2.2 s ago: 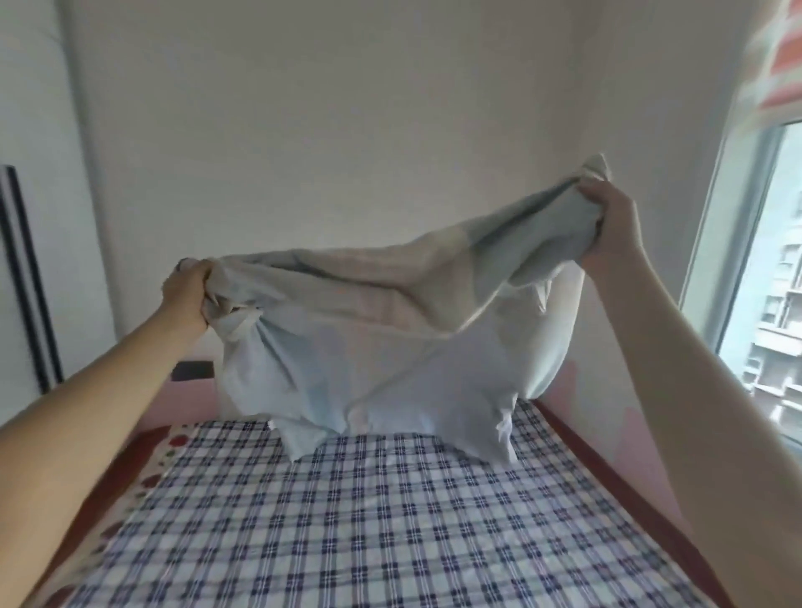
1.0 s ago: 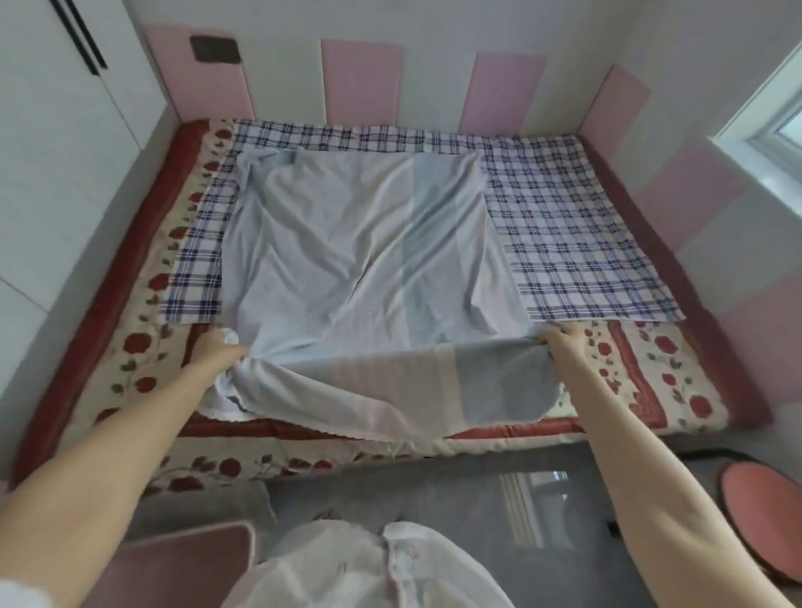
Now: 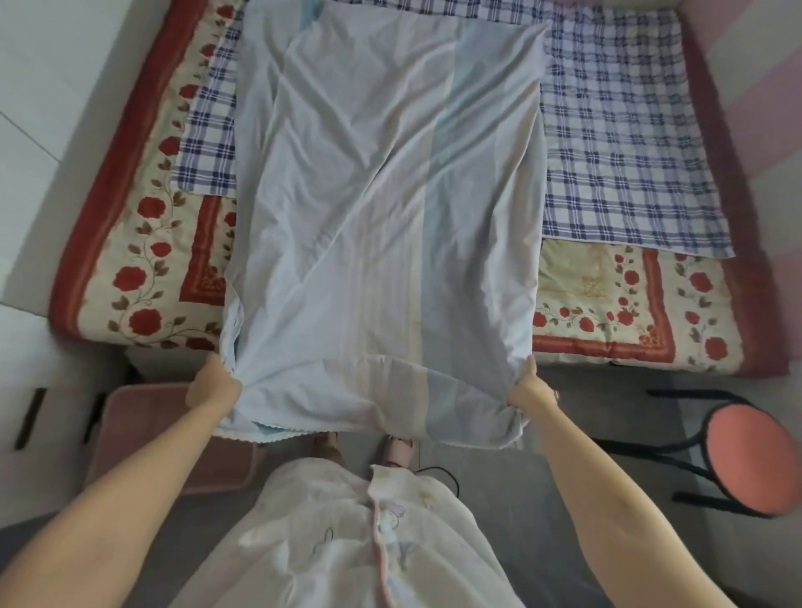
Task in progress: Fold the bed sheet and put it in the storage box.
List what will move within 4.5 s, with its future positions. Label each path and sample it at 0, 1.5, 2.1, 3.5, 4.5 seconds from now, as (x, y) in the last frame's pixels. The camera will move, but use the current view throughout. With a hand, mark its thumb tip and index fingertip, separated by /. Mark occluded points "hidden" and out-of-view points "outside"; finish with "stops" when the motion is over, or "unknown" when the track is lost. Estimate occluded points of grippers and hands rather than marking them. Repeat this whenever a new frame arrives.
pale blue striped bed sheet: (382, 194) (304, 193) (315, 212) (408, 224) (479, 223)
left hand: (225, 385)/(217, 372) (231, 316)/(227, 314) (234, 312)/(228, 318) (447, 340)/(441, 333) (533, 317)/(532, 320)
right hand: (519, 396)/(535, 361) (236, 244)/(238, 249) (238, 265)/(236, 261) (507, 298)/(503, 288) (543, 252)/(541, 256)

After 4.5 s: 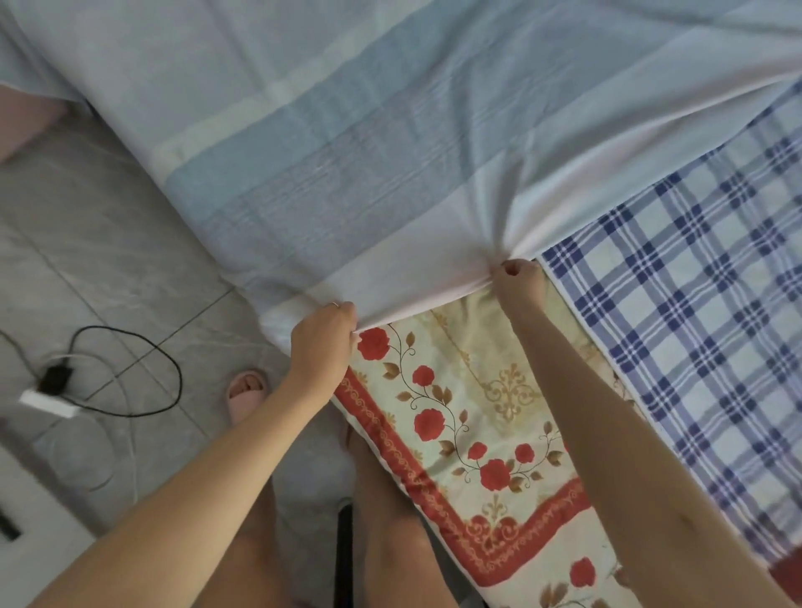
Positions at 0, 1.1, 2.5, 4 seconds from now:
pale blue striped bed sheet: (439, 88) (413, 53) (408, 160) (367, 172)
left hand: (355, 330)/(347, 330) (292, 227)/(302, 225) (340, 388)/(336, 388) (271, 384)/(270, 381)
right hand: (499, 267)/(493, 272) (438, 197)/(455, 187) (472, 359)/(468, 349) (377, 374)/(365, 364)

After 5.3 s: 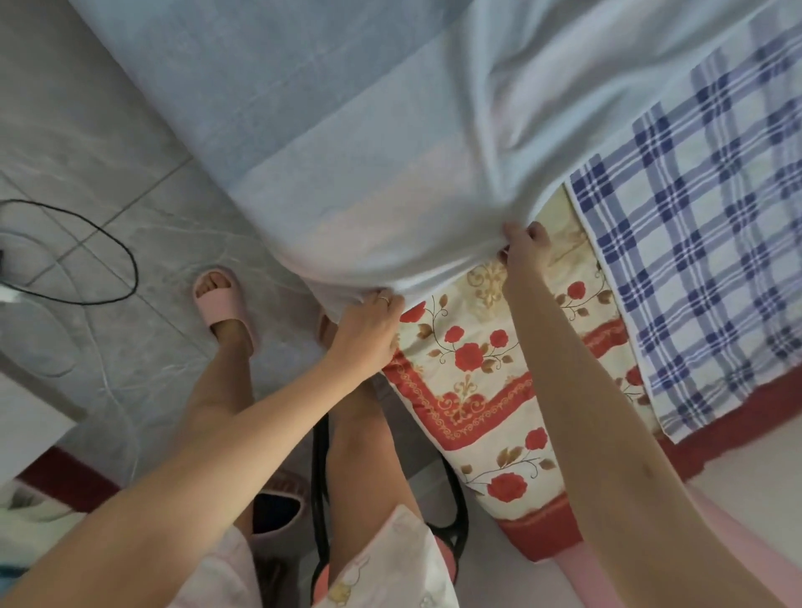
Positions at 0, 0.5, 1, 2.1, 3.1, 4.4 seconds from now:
pale blue striped bed sheet: (401, 75) (381, 80) (390, 107) (388, 127) (394, 96) outside
left hand: (377, 338)/(385, 315) (411, 299)/(414, 289) (393, 324)/(400, 292) (356, 322)/(353, 318) (343, 252)/(317, 206) outside
right hand: (506, 230)/(510, 235) (519, 163)/(526, 170) (496, 191)/(501, 152) (397, 315)/(405, 302) (358, 232)/(350, 191) outside

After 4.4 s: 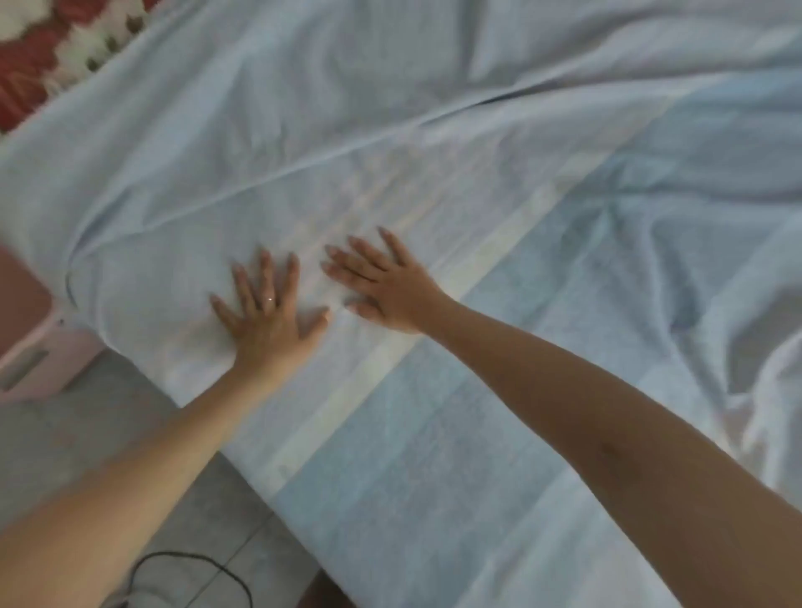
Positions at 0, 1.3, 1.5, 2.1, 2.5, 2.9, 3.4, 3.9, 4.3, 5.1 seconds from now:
pale blue striped bed sheet: (514, 188) (382, 71) (374, 76) (408, 146) (397, 181) (402, 203) (383, 216) (382, 233) (441, 257) (555, 380)
left hand: (327, 307)/(289, 259) (225, 184)/(207, 159) (223, 182)/(201, 150) (213, 194)/(196, 176) (253, 382)/(230, 370) (237, 403)/(228, 395) (237, 453)/(243, 422) (296, 464)/(287, 448) outside/(390, 576) outside
right hand: (354, 302)/(340, 270) outside outside (301, 228)/(298, 220) (286, 361)/(283, 307) (291, 347)/(284, 348) (343, 374)/(302, 380) (373, 397)/(338, 401) (470, 567)/(453, 510) (522, 594)/(527, 603)

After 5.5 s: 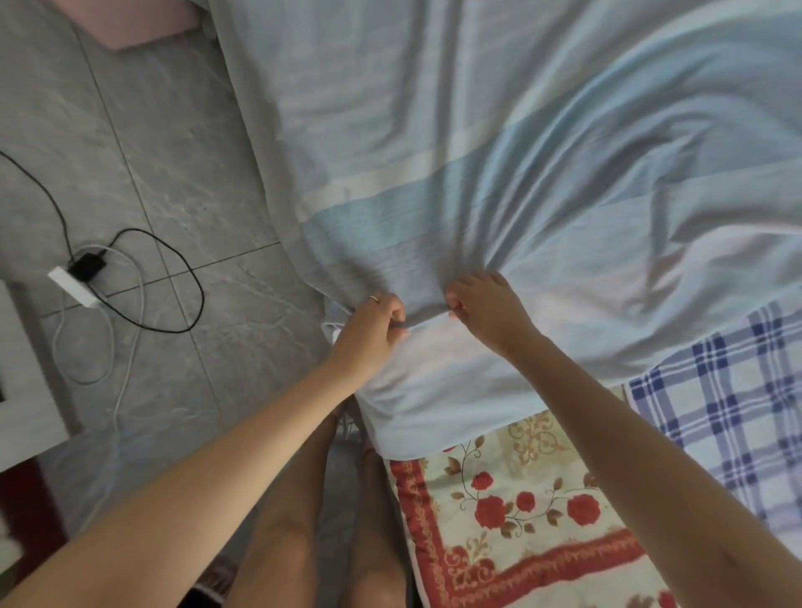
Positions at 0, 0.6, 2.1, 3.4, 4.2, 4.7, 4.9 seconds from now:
pale blue striped bed sheet: (551, 107) (530, 193) (549, 277) (533, 286) (528, 301) (512, 302) (515, 302)
left hand: (404, 335)/(398, 323) (395, 421)/(392, 422) (400, 452)/(406, 444) (427, 503)/(446, 486) (393, 464)/(398, 462) (379, 469)/(389, 463) (384, 487)/(383, 482)
right hand: (456, 318)/(457, 309) (475, 392)/(478, 393) (585, 374)/(584, 376) (562, 415)/(551, 420) (506, 446)/(503, 429) (495, 436)/(493, 427) (503, 448)/(502, 434)

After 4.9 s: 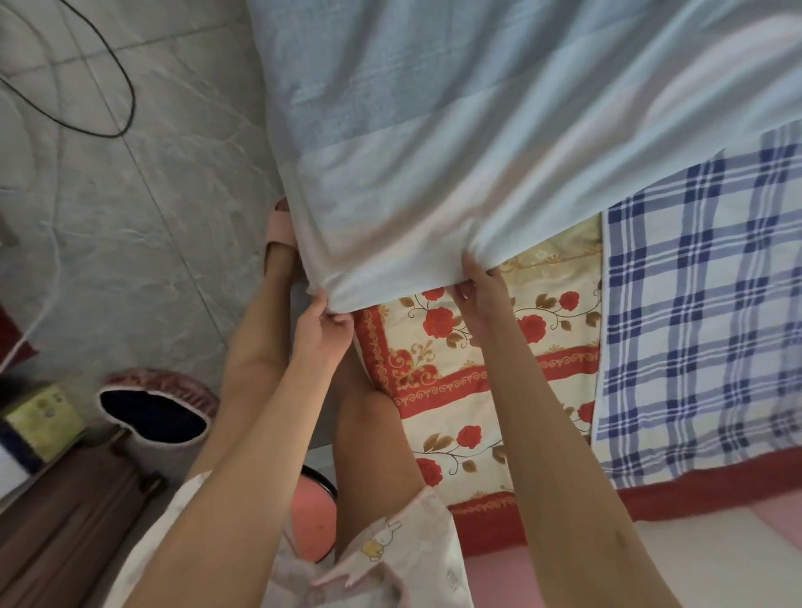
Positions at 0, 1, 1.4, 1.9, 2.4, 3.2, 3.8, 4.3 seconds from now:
pale blue striped bed sheet: (501, 69) outside outside outside outside outside outside outside
left hand: (330, 289)/(329, 283) (403, 285)/(420, 224) (428, 236)/(433, 175) (494, 171)/(473, 75) (485, 204)/(483, 64) (471, 213)/(477, 63) (554, 186)/(575, 38) (568, 190)/(583, 33)
right hand: (460, 255)/(461, 244) (459, 231)/(457, 183) (659, 114)/(699, 101) (746, 147)/(735, 155) (544, 183)/(556, 131) (594, 226)/(651, 205) (603, 145)/(681, 72) (636, 138)/(699, 73)

